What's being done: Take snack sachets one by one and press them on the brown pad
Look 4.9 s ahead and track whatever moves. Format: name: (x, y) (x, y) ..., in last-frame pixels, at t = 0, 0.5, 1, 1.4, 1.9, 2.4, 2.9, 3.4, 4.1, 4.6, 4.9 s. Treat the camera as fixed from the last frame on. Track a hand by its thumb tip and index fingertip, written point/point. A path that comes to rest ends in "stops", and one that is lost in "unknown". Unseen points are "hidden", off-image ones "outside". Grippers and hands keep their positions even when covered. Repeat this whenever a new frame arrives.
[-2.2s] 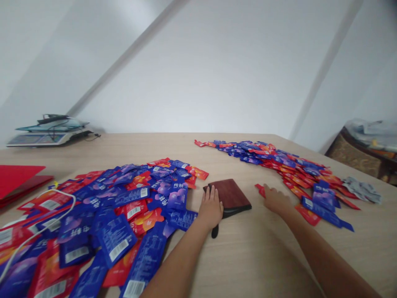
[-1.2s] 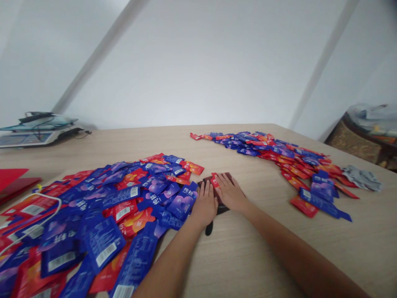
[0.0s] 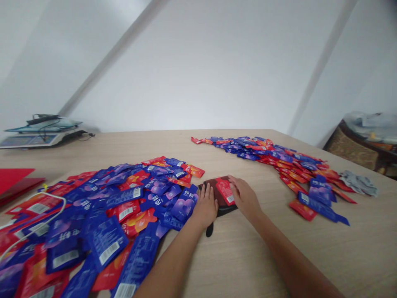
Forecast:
red snack sachet: (226, 191) (226, 184) (229, 183) (222, 186) (237, 182) (218, 193) (219, 186) (233, 192) (217, 180) (230, 187) (179, 176)
right hand: (234, 186)/(229, 176) (228, 191)/(225, 181) (235, 188)/(228, 176) (224, 193)/(220, 184) (241, 189)/(237, 176) (221, 201)/(215, 190) (218, 195)/(216, 184) (238, 187)/(233, 172) (216, 187)/(218, 177) (222, 177)/(218, 170) (230, 155)/(229, 150)

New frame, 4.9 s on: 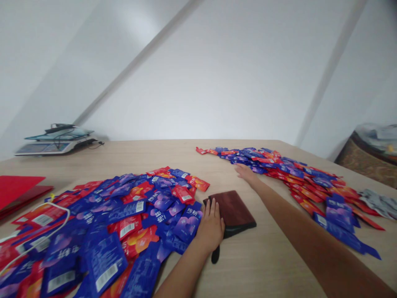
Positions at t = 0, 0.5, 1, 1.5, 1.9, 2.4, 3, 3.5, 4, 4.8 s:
blue snack sachet: hidden hidden hidden hidden (266, 175) (223, 205) (225, 209) (235, 213) (223, 204) (245, 205)
blue snack sachet: hidden hidden hidden (240, 172) (251, 180) stops
blue snack sachet: hidden hidden hidden hidden (265, 172) (274, 173) stops
right hand: (237, 169)/(235, 162) (253, 173)/(253, 164) (257, 169)/(250, 164) (248, 190)/(240, 183) (267, 176)/(265, 176) (225, 205)/(225, 194) (225, 217)/(226, 203) (241, 204)/(237, 188) (224, 207)/(221, 195) (249, 210)/(242, 199)

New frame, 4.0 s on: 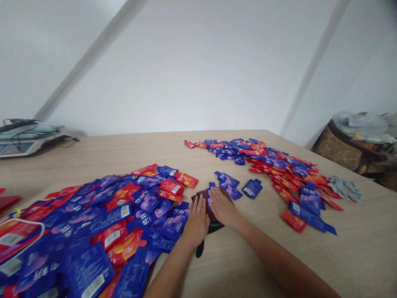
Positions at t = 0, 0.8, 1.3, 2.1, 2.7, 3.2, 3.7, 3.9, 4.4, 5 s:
blue snack sachet: (212, 199) (232, 201) (218, 199) (231, 200) (218, 204) (222, 202) (150, 217) stops
blue snack sachet: (233, 192) (233, 192) (233, 192) (233, 192) (233, 192) (233, 192) (233, 192) (233, 179) (208, 193) (224, 207)
right hand: (212, 205)/(209, 193) (235, 206)/(229, 196) (218, 209)/(216, 197) (237, 207)/(228, 197) (221, 205)/(221, 195) (222, 194)/(219, 180) (239, 191)/(234, 182) (238, 183)/(235, 176) (209, 205)/(205, 194) (235, 199)/(227, 187)

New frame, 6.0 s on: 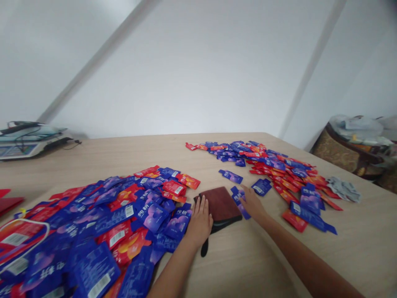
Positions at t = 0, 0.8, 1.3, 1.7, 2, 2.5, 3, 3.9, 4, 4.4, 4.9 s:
blue snack sachet: (241, 202) (226, 188) (211, 194) (212, 194) (221, 196) (215, 192) (219, 200) (153, 200) stops
blue snack sachet: (231, 176) (231, 176) (231, 176) (231, 176) (231, 176) (231, 176) (231, 176) (227, 177) (224, 179) (211, 192) (230, 196)
right hand: (241, 195)/(239, 184) (232, 200)/(226, 190) (215, 205)/(210, 194) (213, 202)/(211, 192) (229, 203)/(220, 190) (215, 202)/(214, 191) (223, 210)/(218, 201) (232, 177)/(230, 172) (229, 181)/(227, 175) (212, 205)/(208, 194) (229, 209)/(226, 195)

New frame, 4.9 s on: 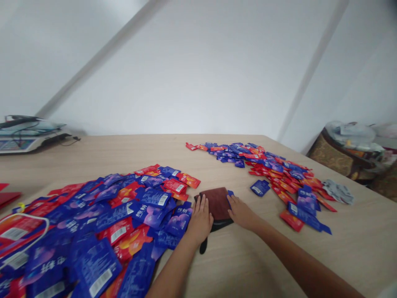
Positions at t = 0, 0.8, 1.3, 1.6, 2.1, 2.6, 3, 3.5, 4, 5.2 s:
blue snack sachet: (231, 195) (215, 194) (213, 201) (218, 203) (211, 190) (223, 203) (219, 204) (211, 186) (153, 181) (153, 181)
blue snack sachet: (260, 188) (260, 188) (260, 188) (260, 188) (260, 188) (260, 188) (260, 188) (260, 188) (260, 188) (216, 195)
right hand: (229, 209)/(226, 195) (218, 206)/(215, 194) (218, 213)/(210, 199) (227, 197)/(222, 186) (213, 199)/(211, 190) (227, 212)/(219, 198) (222, 215)/(220, 201) (211, 195)/(212, 190) (235, 175)/(242, 169) (214, 211)/(212, 198)

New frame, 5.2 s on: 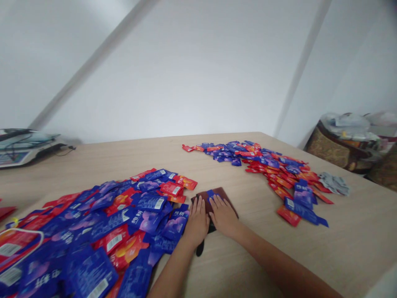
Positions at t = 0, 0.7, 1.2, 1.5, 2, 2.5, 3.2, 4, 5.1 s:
blue snack sachet: (212, 197) (220, 193) (218, 201) (220, 200) (217, 195) (231, 197) (216, 191) (161, 198) hidden
right hand: (211, 213)/(210, 200) (215, 208)/(213, 196) (221, 217)/(211, 204) (223, 199)/(220, 188) (217, 208)/(214, 197) (235, 195)/(230, 183) (216, 204)/(212, 194) (224, 166)/(225, 160) (233, 186)/(236, 178)

